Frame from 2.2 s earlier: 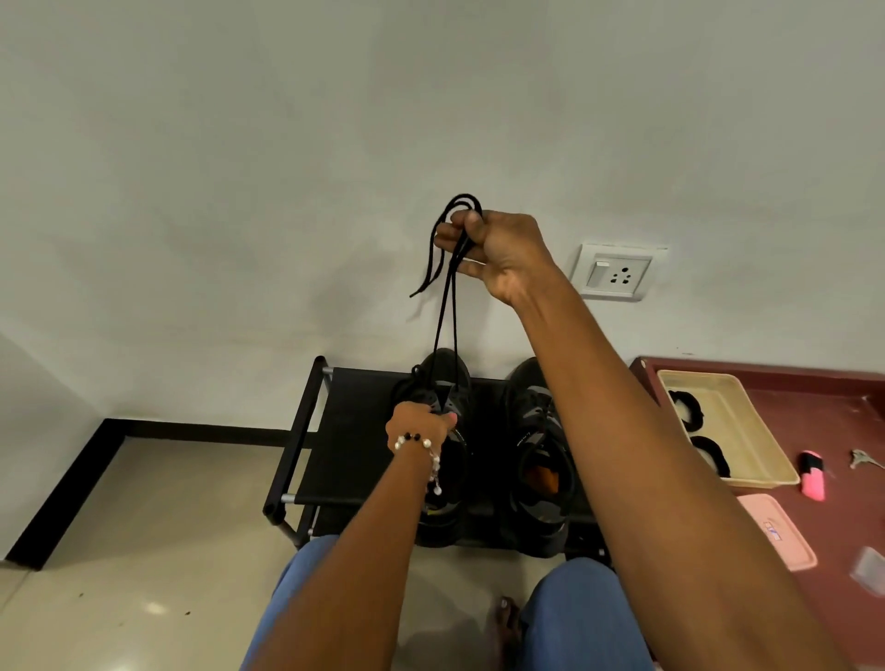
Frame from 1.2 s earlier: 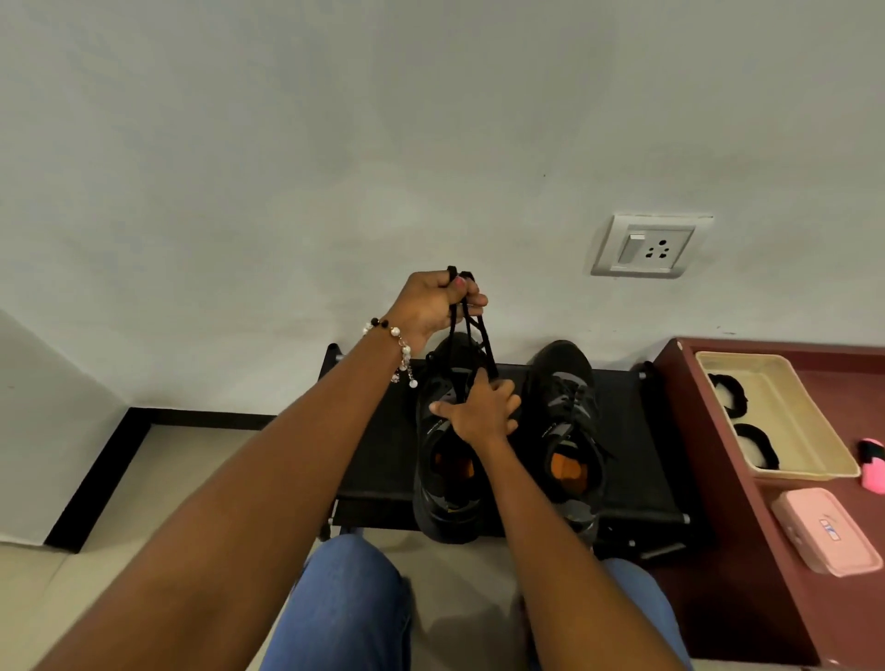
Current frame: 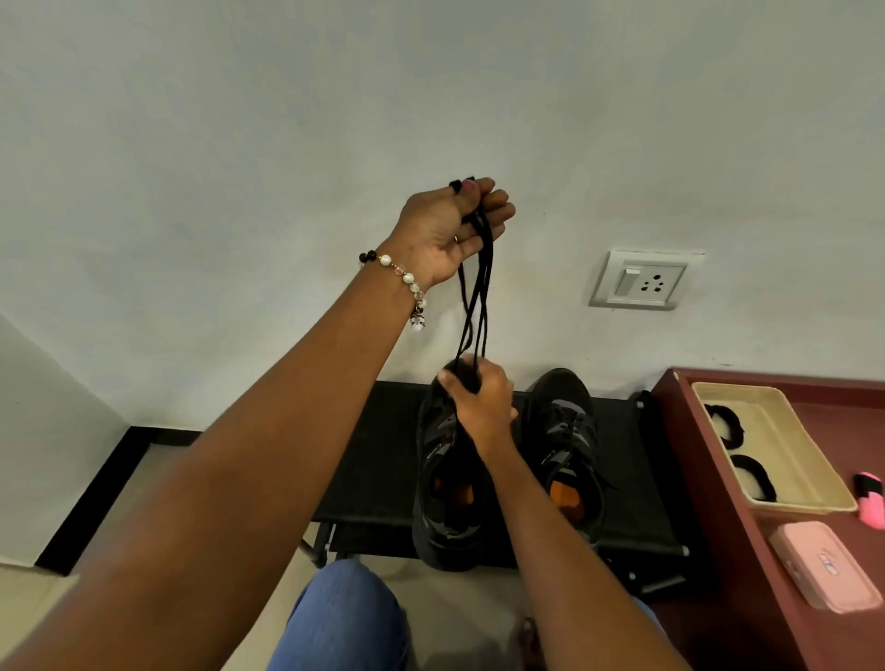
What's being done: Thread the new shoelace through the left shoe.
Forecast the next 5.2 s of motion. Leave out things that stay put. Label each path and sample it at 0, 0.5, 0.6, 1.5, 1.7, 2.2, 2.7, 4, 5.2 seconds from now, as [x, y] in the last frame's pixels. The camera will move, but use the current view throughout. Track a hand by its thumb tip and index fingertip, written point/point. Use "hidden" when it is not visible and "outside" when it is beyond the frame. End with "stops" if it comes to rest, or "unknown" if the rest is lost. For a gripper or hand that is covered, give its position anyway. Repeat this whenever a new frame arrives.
black shoelace: [478, 284] [454, 348] [460, 365] [467, 326] [466, 310] [471, 379] [463, 389] [454, 392] [445, 406]
left hand: [475, 190]/[491, 195] [460, 399]/[440, 403] [491, 426]/[464, 429] [469, 357]/[458, 356] [422, 341]/[434, 356] [467, 382]/[475, 367] [466, 368]/[466, 374] [452, 382]/[446, 365] [437, 409]/[439, 403]
right hand: [436, 371]/[457, 362] [471, 337]/[457, 349] [466, 336]/[452, 350] [469, 290]/[457, 300] [491, 293]/[480, 307] [480, 377]/[470, 384] [471, 384]/[473, 358] [457, 390]/[452, 377] [447, 411]/[444, 414]

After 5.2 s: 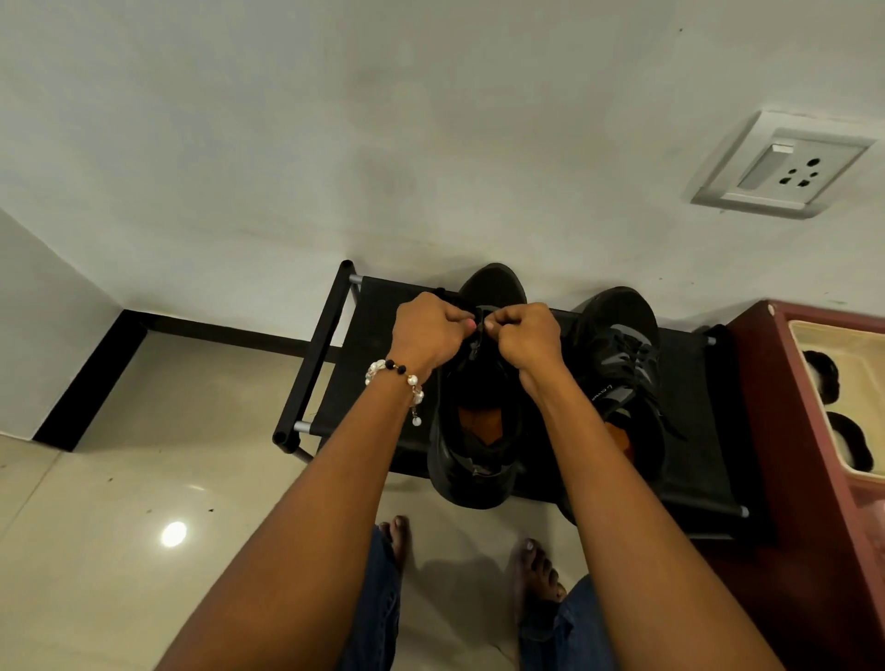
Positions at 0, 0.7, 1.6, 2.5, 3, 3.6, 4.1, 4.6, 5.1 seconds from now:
black shoelace: [480, 318] [478, 315] [428, 295] [457, 311] [461, 290] [443, 264] [455, 310] [415, 264] [453, 305]
left hand: [470, 321]/[472, 314] [467, 302]/[462, 313] [373, 225]/[380, 221] [463, 303]/[463, 320] [464, 268]/[470, 261] [417, 237]/[434, 241] [470, 332]/[452, 336] [401, 236]/[405, 242] [462, 319]/[449, 321]
right hand: [481, 325]/[478, 328] [478, 317]/[480, 315] [504, 380]/[521, 375] stops

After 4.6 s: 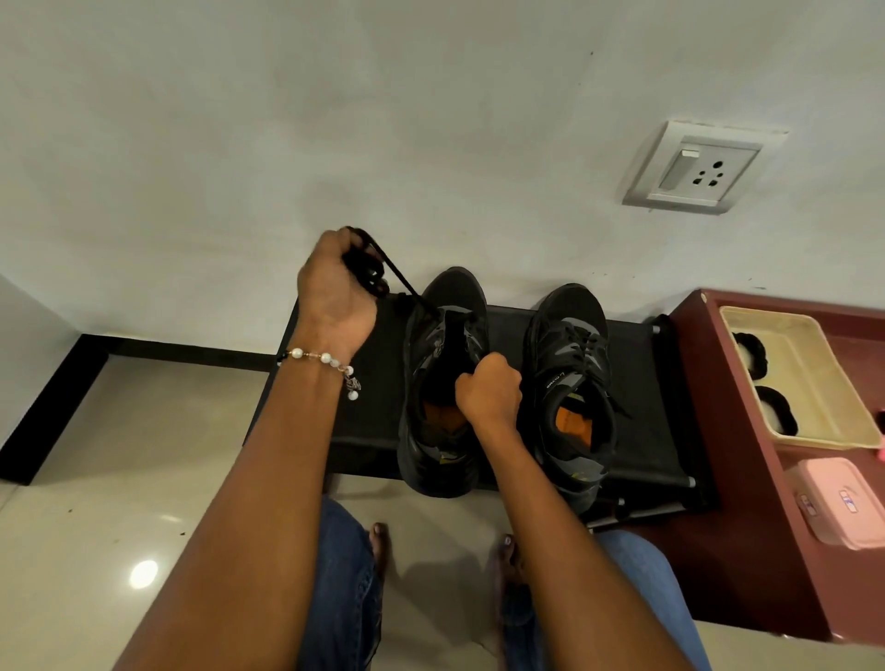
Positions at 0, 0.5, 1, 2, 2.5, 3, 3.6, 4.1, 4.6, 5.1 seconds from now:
black shoelace: [373, 268] [414, 307] [413, 317] [424, 303] [443, 272] [463, 263] [471, 278] [475, 290] [416, 266] [447, 265]
left hand: [359, 243]/[362, 247] [424, 320]/[412, 323] [408, 315]/[415, 322] [438, 300]/[429, 306] [445, 246]/[461, 252] [434, 232]/[445, 252] [454, 273]/[463, 274] [463, 288]/[467, 263] [391, 263]/[397, 267] [410, 252]/[419, 259]
right hand: [469, 376]/[477, 374] [471, 376]/[480, 375] [470, 376]/[480, 374] [469, 376]/[480, 370] [461, 327]/[464, 315] [482, 296]/[474, 301] [488, 275]/[489, 293] [486, 278]/[488, 298] [509, 293]/[505, 302] [488, 283]/[474, 286]

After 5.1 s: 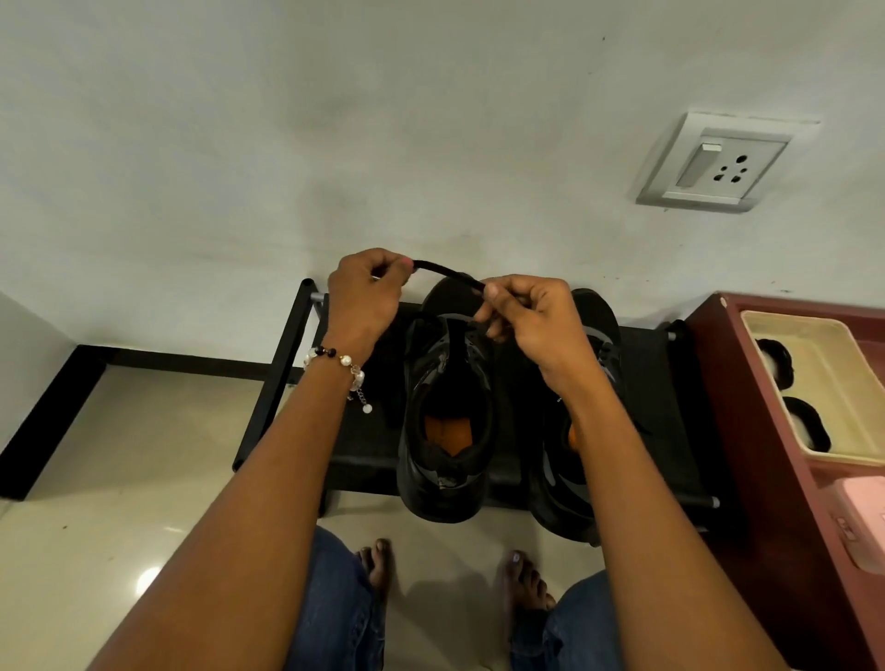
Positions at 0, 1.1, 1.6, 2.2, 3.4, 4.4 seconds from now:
black shoelace: [448, 271] [469, 303] [469, 334] [475, 336] [472, 330] [507, 312]
left hand: [408, 258]/[418, 266] [464, 296]/[469, 288] [459, 327]/[459, 332] [459, 331]/[457, 336] [462, 330]/[459, 337] [473, 363]/[423, 312]
right hand: [492, 290]/[477, 294] [476, 291]/[474, 301] [473, 357]/[482, 361] [479, 355]/[483, 360] [474, 326]/[476, 326] [540, 300]/[525, 301]

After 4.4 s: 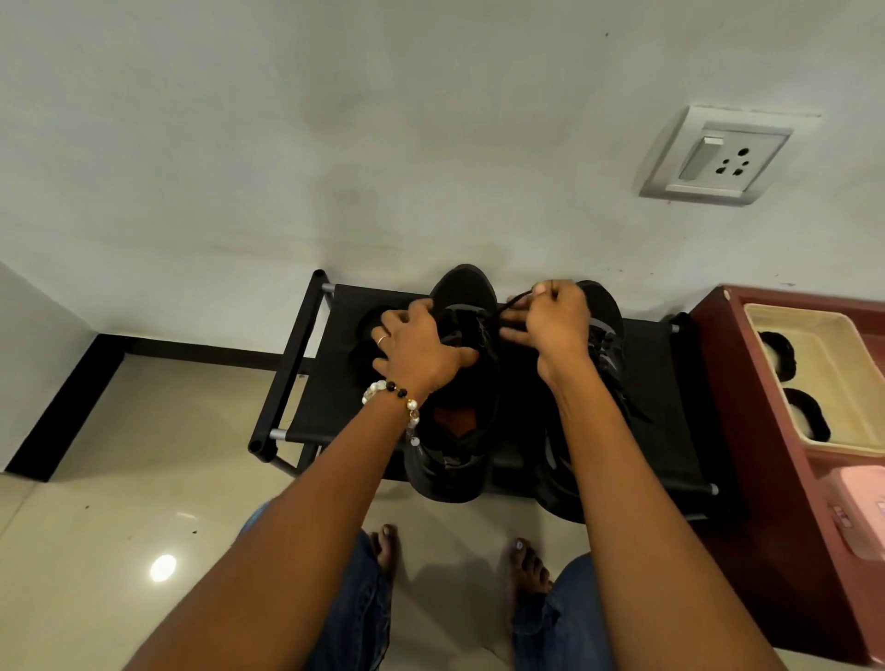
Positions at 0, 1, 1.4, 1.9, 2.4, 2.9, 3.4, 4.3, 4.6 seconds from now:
black shoelace: [512, 302] [562, 277] [506, 309] [531, 332] [506, 314] [514, 326] [493, 328] [480, 312] [495, 304]
left hand: [478, 351]/[430, 301] [478, 351]/[415, 343] [475, 351]/[414, 341] [477, 350]/[408, 320] [477, 347]/[401, 332] [488, 345]/[431, 336] [473, 340]/[444, 348] [470, 360]/[444, 323] [465, 357]/[445, 321]
right hand: [543, 290]/[529, 291] [600, 228]/[585, 228] [497, 310]/[502, 324] [538, 317]/[567, 317] [513, 300]/[510, 318] [523, 302]/[525, 276] [500, 324]/[487, 325] [493, 302]/[476, 291] [499, 308]/[501, 285]

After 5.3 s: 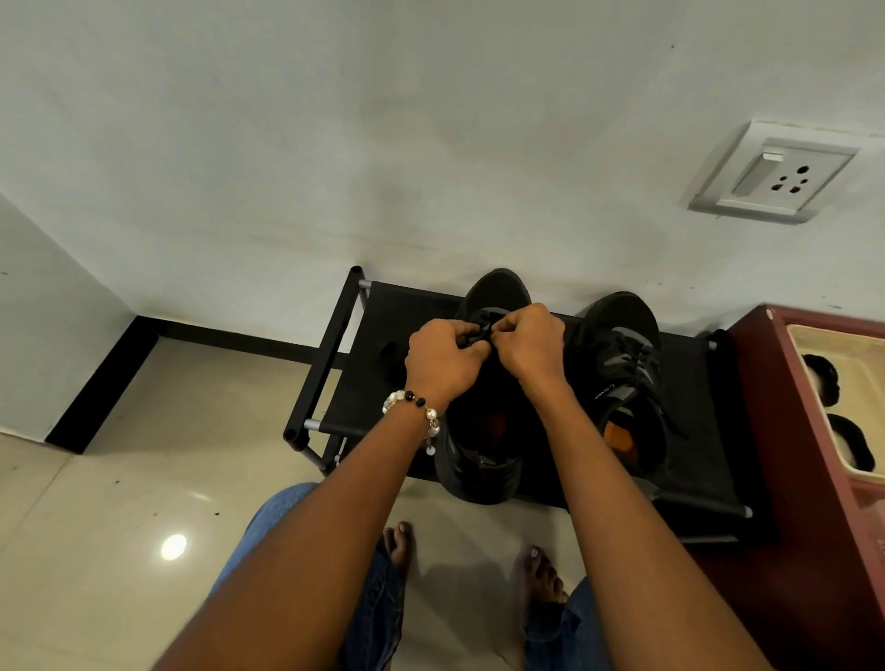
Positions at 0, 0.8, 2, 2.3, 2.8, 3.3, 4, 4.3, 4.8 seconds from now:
black shoelace: [487, 331] [489, 331] [451, 284] [452, 307] [433, 258] [467, 327] [467, 317] [470, 321] [448, 302]
left hand: [485, 342]/[480, 324] [473, 326]/[480, 318] [409, 256]/[421, 259] [465, 302]/[466, 300] [404, 223]/[418, 227] [476, 333]/[468, 330] [479, 329]/[465, 308] [471, 323]/[450, 343] [442, 282]/[447, 289]
right hand: [499, 331]/[491, 333] [492, 327]/[489, 332] [519, 375]/[525, 392] stops

